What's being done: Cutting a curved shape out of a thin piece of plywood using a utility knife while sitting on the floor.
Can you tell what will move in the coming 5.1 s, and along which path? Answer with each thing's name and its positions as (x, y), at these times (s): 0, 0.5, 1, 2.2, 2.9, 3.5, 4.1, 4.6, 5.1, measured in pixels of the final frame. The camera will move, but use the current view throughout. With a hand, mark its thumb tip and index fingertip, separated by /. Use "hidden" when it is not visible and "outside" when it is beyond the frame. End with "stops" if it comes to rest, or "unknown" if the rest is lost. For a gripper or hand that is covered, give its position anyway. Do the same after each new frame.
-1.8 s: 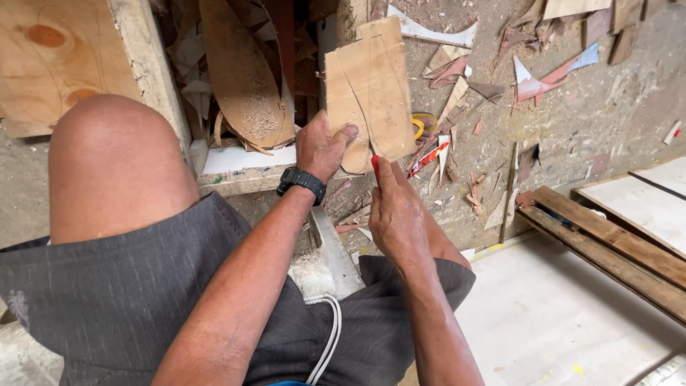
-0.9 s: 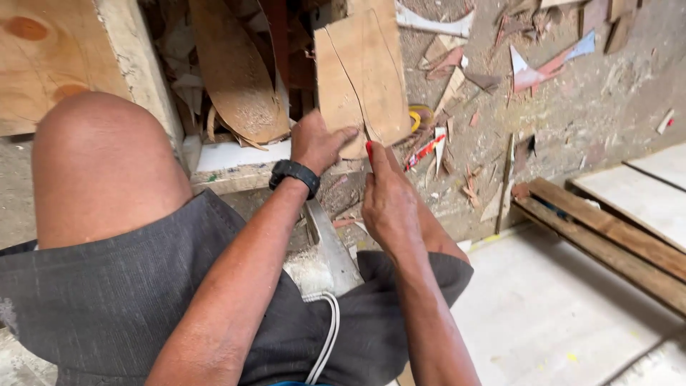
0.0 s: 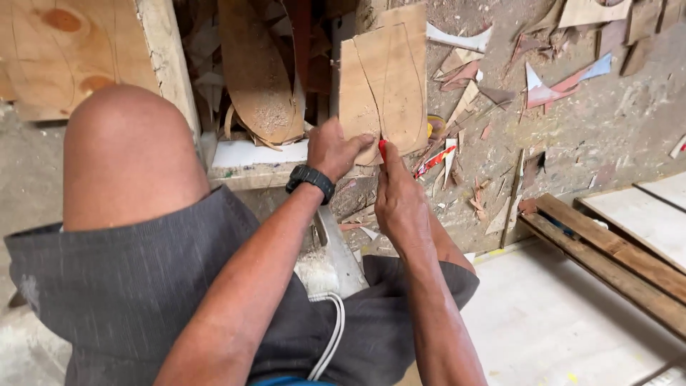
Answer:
red-handled saw knife: (383, 150) (388, 166) (385, 161) (385, 156) (399, 201) (386, 159) (385, 162) (388, 162) (381, 151)
right hand: (386, 177)/(382, 147) (387, 189)/(390, 155) (386, 176)/(393, 145) (385, 173)/(390, 143) (400, 243)/(411, 207) (385, 176)/(390, 144) (381, 187)/(389, 151) (384, 187)/(392, 153) (381, 173)/(384, 145)

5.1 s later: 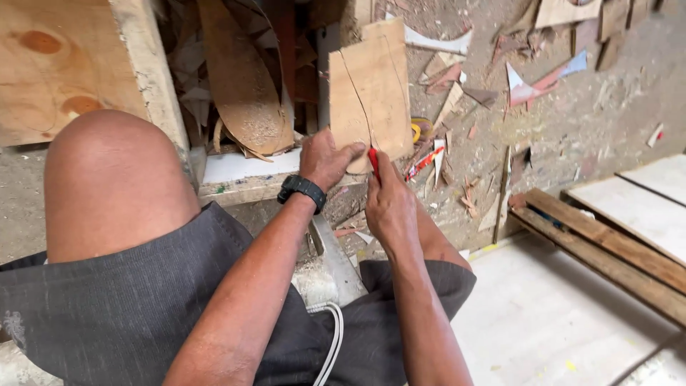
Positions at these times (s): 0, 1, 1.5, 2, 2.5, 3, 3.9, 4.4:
red-handled saw knife: (373, 159) (379, 170) (378, 175) (389, 204) (378, 171) (379, 175) (386, 206) (399, 228)
right hand: (374, 181)/(376, 153) (376, 195)/(382, 159) (379, 194)/(382, 161) (390, 241)/(395, 204) (376, 196)/(379, 161) (377, 197)/(383, 164) (387, 233)/(393, 198) (399, 270)/(407, 231)

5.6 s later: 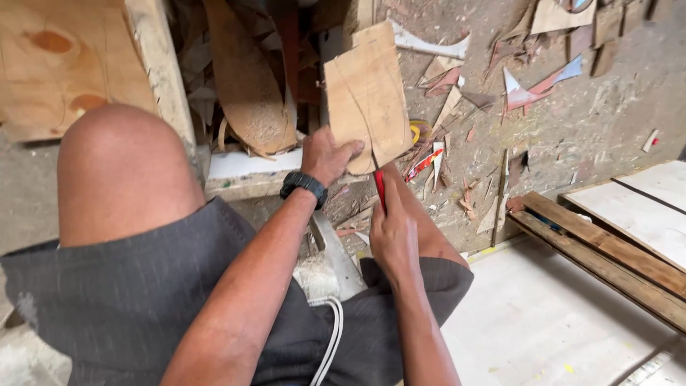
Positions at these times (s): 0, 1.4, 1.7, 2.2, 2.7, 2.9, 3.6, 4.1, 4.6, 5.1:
red-handled saw knife: (379, 181) (377, 194) (386, 227) (377, 191) (378, 193) (380, 200) (368, 174) (390, 227) (373, 180) (383, 214)
right hand: (375, 210)/(380, 176) (379, 221)/(383, 188) (387, 262)/(394, 224) (371, 222)/(375, 184) (378, 222)/(381, 186) (379, 235)/(383, 197) (369, 195)/(371, 161) (389, 269)/(395, 228) (372, 200)/(376, 167) (383, 246)/(391, 212)

